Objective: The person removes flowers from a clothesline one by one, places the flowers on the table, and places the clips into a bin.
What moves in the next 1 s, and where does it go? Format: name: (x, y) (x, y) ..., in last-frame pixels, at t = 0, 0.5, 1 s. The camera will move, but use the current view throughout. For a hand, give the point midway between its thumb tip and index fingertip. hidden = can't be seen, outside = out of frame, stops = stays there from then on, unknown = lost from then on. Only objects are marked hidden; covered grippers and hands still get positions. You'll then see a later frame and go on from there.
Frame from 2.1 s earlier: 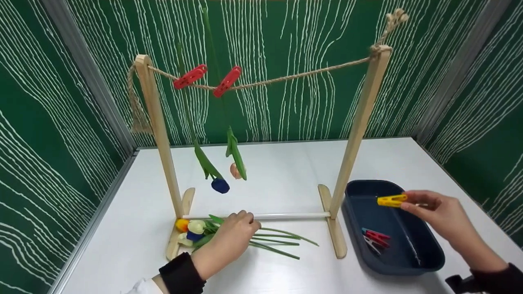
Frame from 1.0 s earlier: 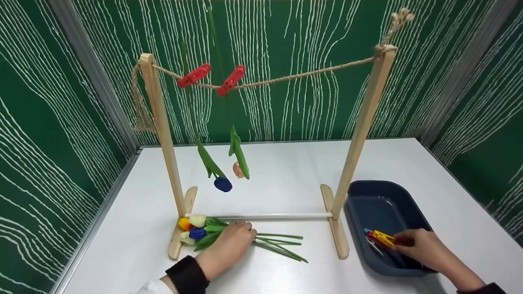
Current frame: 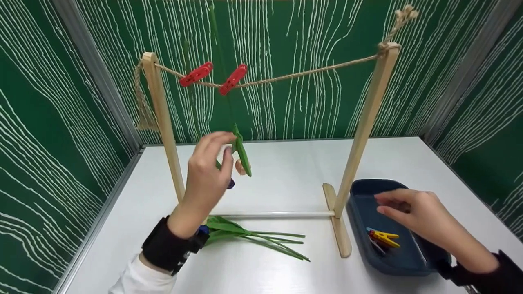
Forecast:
left hand: (243, 142) (246, 114) unknown
right hand: (386, 204) (346, 173) unknown

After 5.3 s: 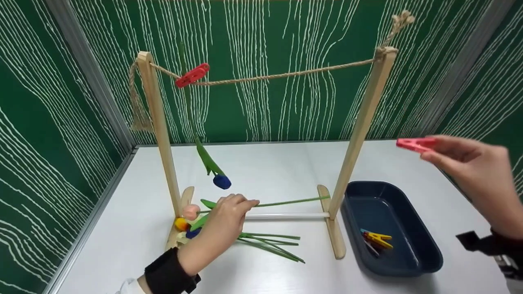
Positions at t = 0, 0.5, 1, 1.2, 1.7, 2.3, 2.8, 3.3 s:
red clothespin: (416, 145) (385, 192) (377, 219) (375, 227) (373, 235) stops
pink tulip: (247, 207) (245, 224) (241, 233) (241, 235) (240, 237) (241, 263) stops
left hand: (264, 205) (260, 224) (259, 234) (258, 236) (259, 235) (239, 178) (200, 121) (204, 116)
right hand: (433, 147) (399, 192) (389, 218) (387, 225) (388, 236) (386, 225) (368, 196) (333, 162)

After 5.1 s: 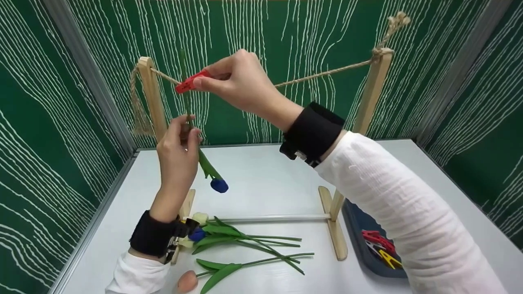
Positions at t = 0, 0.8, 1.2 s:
red clothespin: (193, 82) (194, 71) hidden
right hand: (207, 80) (214, 66) unknown

